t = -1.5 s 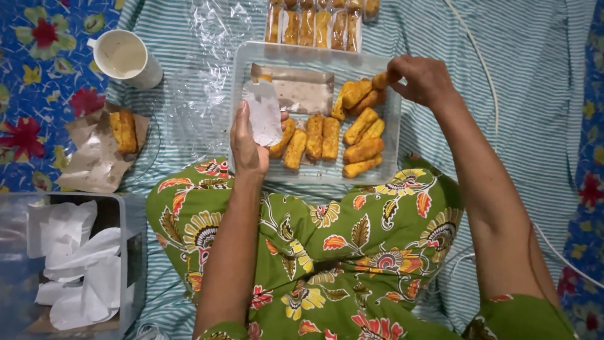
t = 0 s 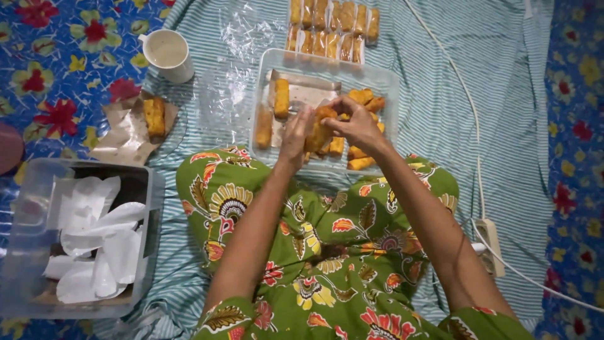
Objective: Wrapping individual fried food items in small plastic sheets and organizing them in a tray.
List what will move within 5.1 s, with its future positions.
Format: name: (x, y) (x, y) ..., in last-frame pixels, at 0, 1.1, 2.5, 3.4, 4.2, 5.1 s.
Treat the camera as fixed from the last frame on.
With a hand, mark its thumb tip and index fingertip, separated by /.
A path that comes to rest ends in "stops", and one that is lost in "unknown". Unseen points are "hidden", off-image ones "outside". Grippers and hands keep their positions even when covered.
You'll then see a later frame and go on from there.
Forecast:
golden fried roll: (322, 127) (329, 130) stops
white paper liner: (321, 107) (339, 131) (342, 122) (351, 128) (348, 124) (345, 126)
left hand: (304, 109)/(313, 105) (326, 114)/(332, 114) (335, 153)/(330, 131) (334, 148)/(335, 126) (327, 147)/(329, 123) (325, 147)/(326, 126)
right hand: (321, 121)/(326, 105) (351, 128)/(350, 115) (339, 135)/(345, 125) (339, 135)/(337, 121) (342, 132)/(341, 118) (348, 121)/(343, 119)

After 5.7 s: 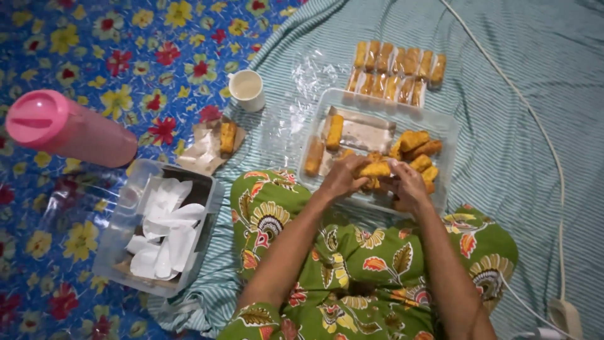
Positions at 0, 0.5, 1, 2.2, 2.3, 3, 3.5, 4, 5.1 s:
golden fried roll: (376, 169) (377, 170) (378, 171) (374, 168) (372, 166) (372, 142) (370, 144) (364, 146) (364, 146)
white paper liner: (391, 165) (392, 167) hidden (392, 164) (390, 163) (383, 137) (383, 144) stops
left hand: (367, 182)/(371, 163) (368, 182)/(371, 162) (370, 183)/(374, 163) (367, 182)/(371, 162) (366, 179)/(370, 159) (366, 151)/(370, 135) (363, 152)/(366, 139) (367, 153)/(359, 153) (355, 169)/(355, 167)
right hand: (392, 161)/(390, 165) (391, 162)/(391, 164) (392, 164)/(392, 163) (403, 157)/(395, 158) (404, 157)/(395, 160) (413, 159)/(400, 158) (415, 158)/(402, 157) (414, 157)/(402, 156) (403, 159)/(396, 160)

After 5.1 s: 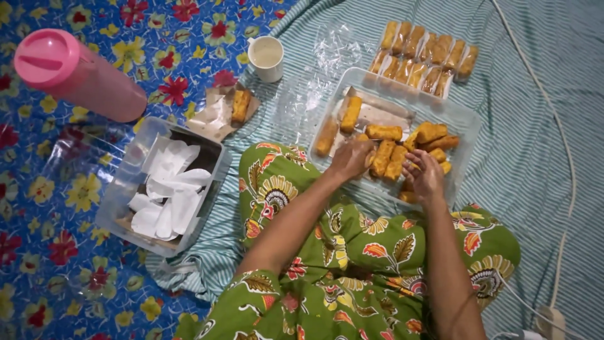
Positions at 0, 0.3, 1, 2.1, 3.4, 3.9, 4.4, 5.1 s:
left hand: (373, 156)/(372, 154) (371, 157)/(368, 155) (367, 123)/(380, 129) (353, 130)/(403, 136) (347, 133)/(398, 137) (330, 158)/(351, 129) (359, 138)/(405, 140) (367, 142)/(420, 147)
right hand: (424, 152)/(416, 152) (421, 153)/(415, 151) (431, 149)/(414, 150) (397, 130)/(412, 113) (380, 134)/(388, 118) (383, 136)/(400, 120) (392, 140)/(413, 131) (425, 146)/(437, 134)

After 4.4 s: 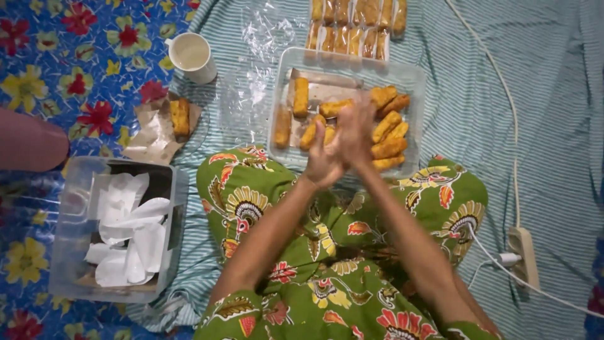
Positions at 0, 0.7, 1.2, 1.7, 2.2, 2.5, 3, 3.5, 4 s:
left hand: (311, 118)/(357, 108) (320, 121)/(373, 112) (330, 110)/(317, 85) (296, 107)/(350, 101) (380, 157)/(389, 127) (330, 102)/(318, 85) (307, 106)/(349, 98) (338, 113)/(332, 103) (341, 113)/(346, 101)
right hand: (345, 110)/(363, 96) (377, 108)/(386, 93) (303, 139)/(315, 91) (340, 119)/(348, 92) (363, 128)/(344, 118) (387, 124)/(352, 91) (327, 139)/(329, 110) (395, 124)/(416, 99) (330, 154)/(343, 111)

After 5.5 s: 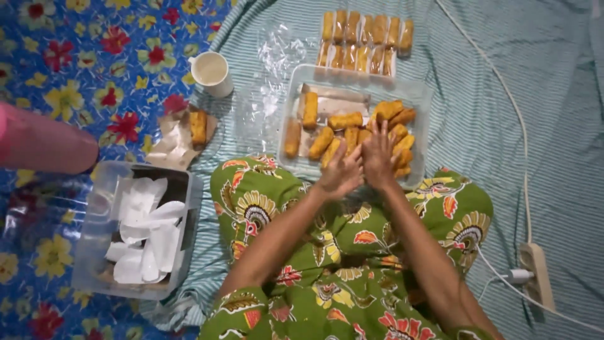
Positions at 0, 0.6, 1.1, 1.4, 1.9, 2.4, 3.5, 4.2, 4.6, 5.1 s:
white paper liner: hidden hidden hidden hidden hidden hidden (118, 195) (139, 180) (194, 109) (332, 105)
left hand: (343, 139)/(372, 137) (316, 122)/(342, 110) (332, 132)/(364, 128) (306, 120)/(336, 107) (321, 125)/(350, 116) (312, 121)/(335, 109) (152, 176)/(147, 170) (131, 173)/(126, 180) (195, 108)/(182, 110) (330, 121)/(329, 124)
right hand: (366, 143)/(373, 121) (306, 169)/(325, 140) (345, 133)/(346, 123) (284, 179)/(304, 140) (330, 128)/(339, 107) (301, 163)/(324, 135) (408, 183)/(417, 174) (414, 183)/(421, 175) (413, 188)/(419, 178) (389, 145)/(383, 135)

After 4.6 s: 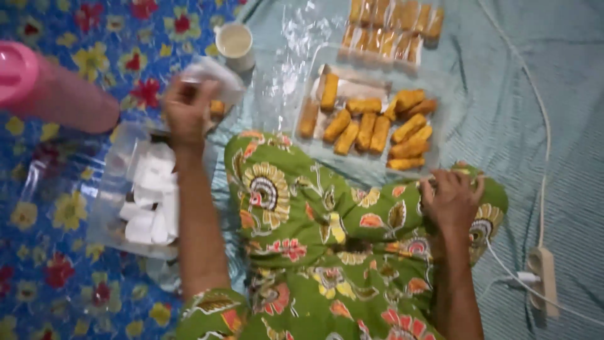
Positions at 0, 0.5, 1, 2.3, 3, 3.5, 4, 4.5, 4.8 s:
white paper liner: (217, 80) (353, 91) (261, 87) (252, 113) stops
left hand: (218, 80)/(206, 80) (350, 107)/(348, 110) (260, 94)/(261, 78) (346, 128)/(342, 128) (348, 135)/(349, 132) (357, 116)/(358, 102) (359, 116)/(366, 87) (353, 124)/(369, 89) (354, 121)/(369, 90)
right hand: (425, 184)/(433, 174) (407, 137)/(401, 127) (408, 131)/(410, 124) (399, 140)/(401, 133) (400, 141)/(399, 132) (413, 100)/(414, 93) (395, 92)/(395, 88) (398, 82)/(397, 76) (401, 82)/(402, 76)

